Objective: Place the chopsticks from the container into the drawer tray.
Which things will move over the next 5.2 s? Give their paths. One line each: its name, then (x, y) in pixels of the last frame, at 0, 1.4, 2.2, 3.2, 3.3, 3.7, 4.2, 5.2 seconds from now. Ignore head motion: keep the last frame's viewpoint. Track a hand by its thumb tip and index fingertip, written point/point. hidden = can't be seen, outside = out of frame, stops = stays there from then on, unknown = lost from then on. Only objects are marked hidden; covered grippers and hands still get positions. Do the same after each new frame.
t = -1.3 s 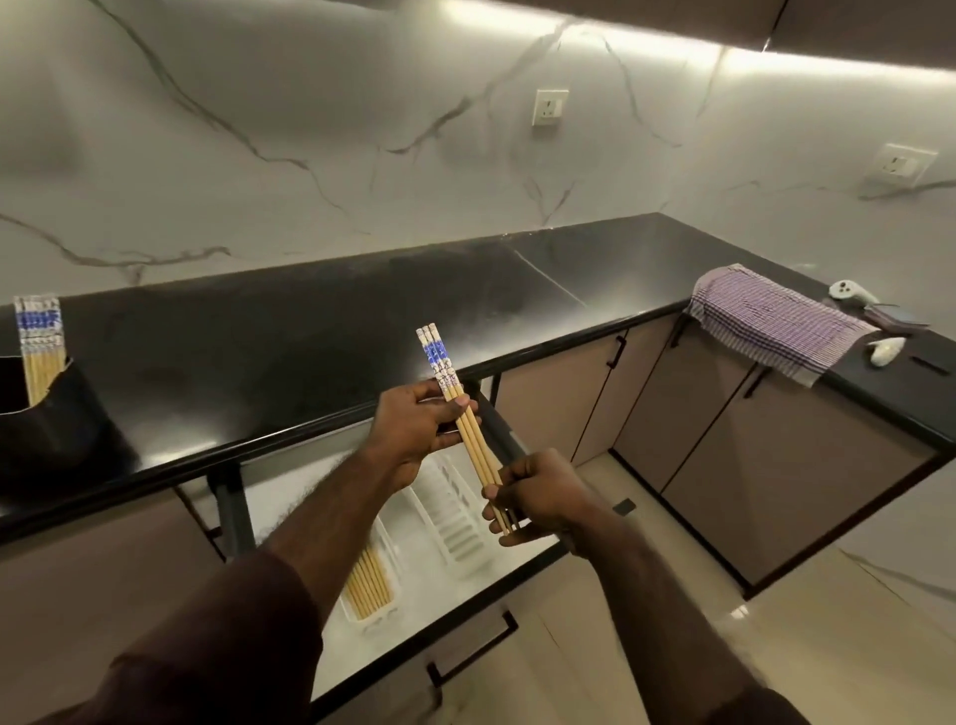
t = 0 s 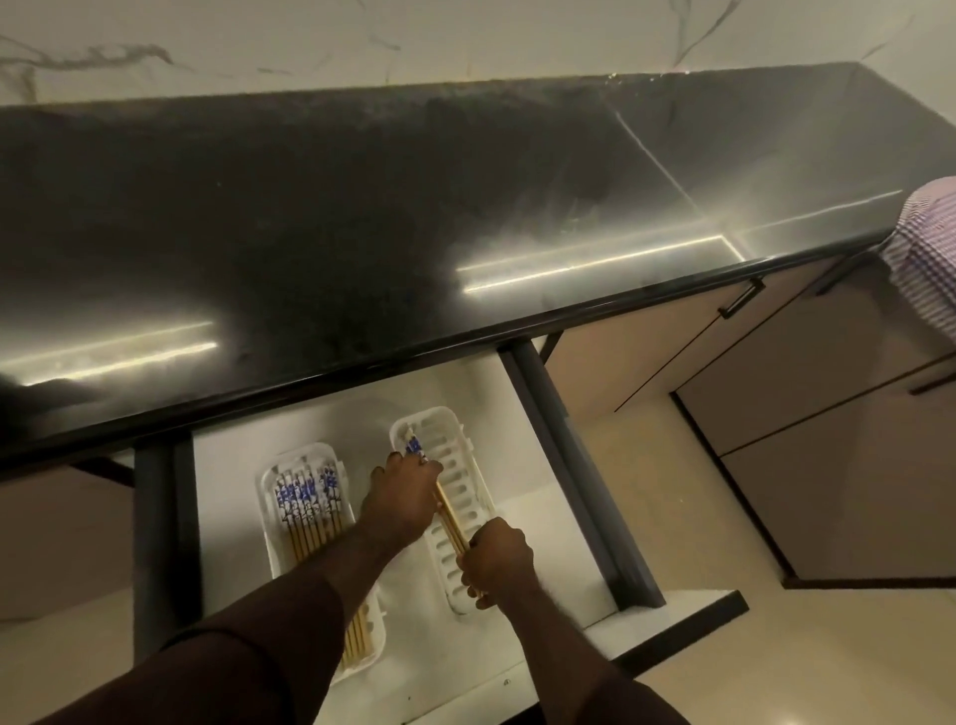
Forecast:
bunch of blue-topped wooden chopsticks: (448, 516) (442, 543) (430, 519) stops
left hand: (440, 497)/(441, 464) (451, 509)/(454, 482) unknown
right hand: (462, 565)/(467, 565) (468, 525)/(482, 509) outside outside outside outside outside unknown

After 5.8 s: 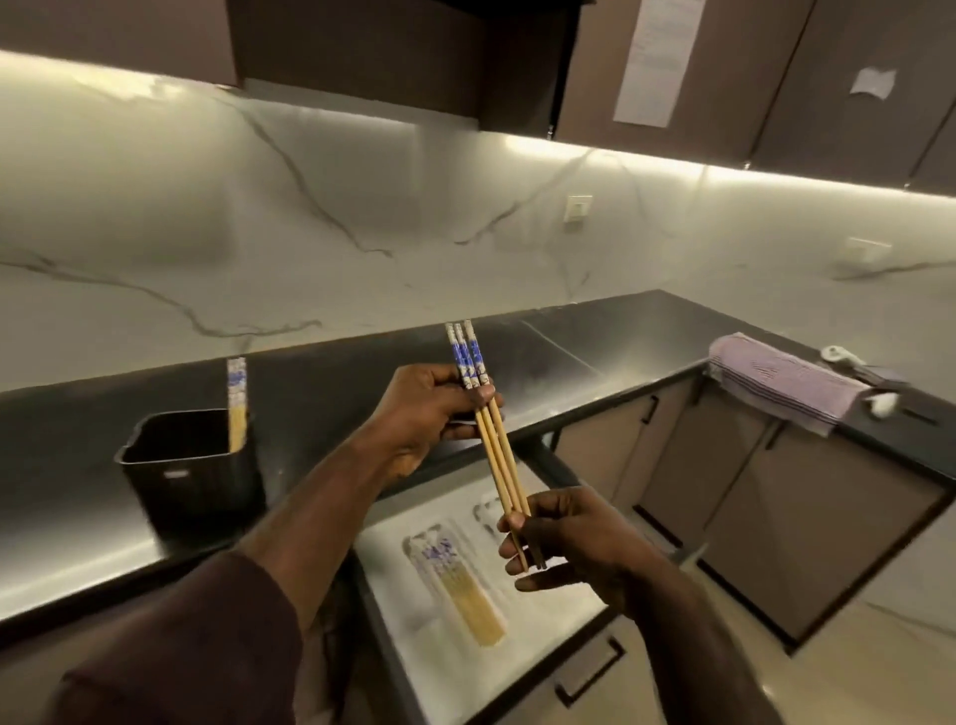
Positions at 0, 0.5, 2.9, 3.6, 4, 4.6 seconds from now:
bunch of blue-topped wooden chopsticks: (494, 441) (648, 447) (518, 540) (529, 555) stops
left hand: (489, 389)/(491, 386) (629, 409)/(633, 406) (550, 531)/(535, 534) (524, 376)/(533, 400) (304, 364)/(309, 365) (169, 365)/(166, 346)
right hand: (508, 523)/(502, 533) (678, 507)/(670, 509) (549, 574)/(548, 571) (538, 409)/(519, 401) (366, 368)/(347, 355) (223, 383)/(216, 370)

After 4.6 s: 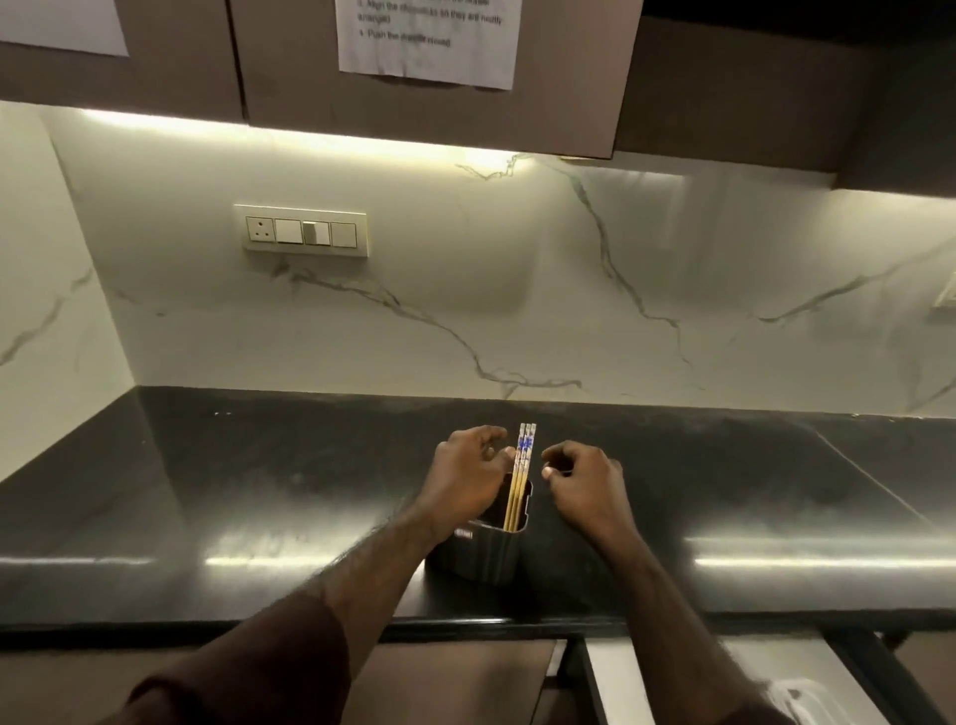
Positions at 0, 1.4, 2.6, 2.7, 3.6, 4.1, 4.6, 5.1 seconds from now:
bunch of blue-topped wooden chopsticks: (518, 481) (498, 403) (945, 676) outside outside outside outside outside
left hand: (510, 446)/(505, 420) (511, 348)/(512, 342) (927, 547)/(930, 542) outside outside (946, 709)/outside outside outside
right hand: (544, 471)/(538, 453) (492, 417)/(486, 415) outside outside outside outside outside outside

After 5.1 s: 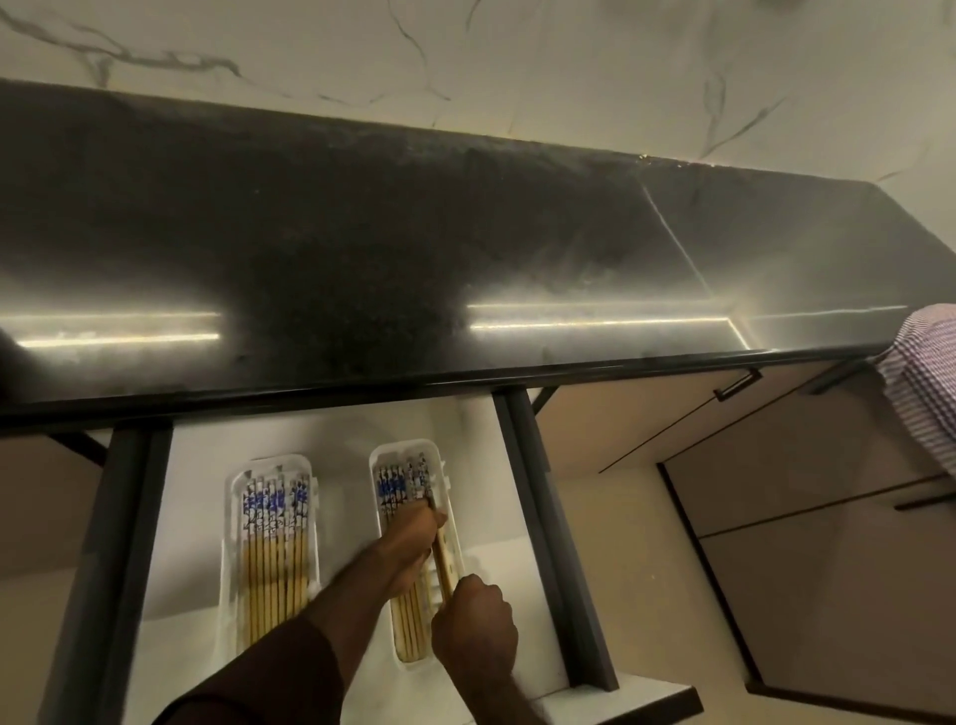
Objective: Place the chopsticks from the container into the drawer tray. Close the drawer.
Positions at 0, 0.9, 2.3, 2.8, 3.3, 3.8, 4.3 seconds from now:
bunch of blue-topped wooden chopsticks: (439, 550) (430, 557) (428, 563) (425, 571) stops
kitchen drawer with black handle: (351, 568) (351, 568) (351, 568) (351, 568) (351, 568) (357, 550) (362, 529)
left hand: (441, 519)/(449, 514) (451, 509)/(441, 505) (427, 517)/(438, 530) (363, 589)/(375, 572) outside outside outside
right hand: (429, 596)/(451, 586) (417, 589)/(432, 583) (416, 609)/(428, 598) (411, 661)/(427, 628) outside outside outside

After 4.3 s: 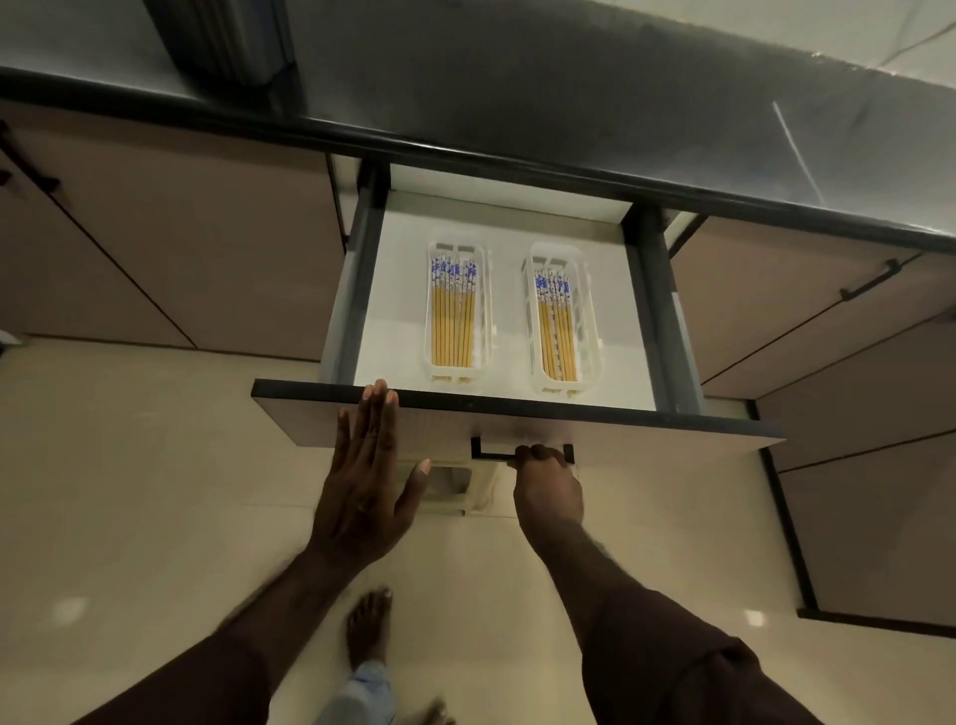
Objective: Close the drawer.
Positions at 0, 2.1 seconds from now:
kitchen drawer with black handle: (505, 321) (478, 262)
left hand: (426, 459)/(387, 390) (449, 158)/(412, 94)
right hand: (517, 476)/(514, 453) (512, 228)/(514, 228)

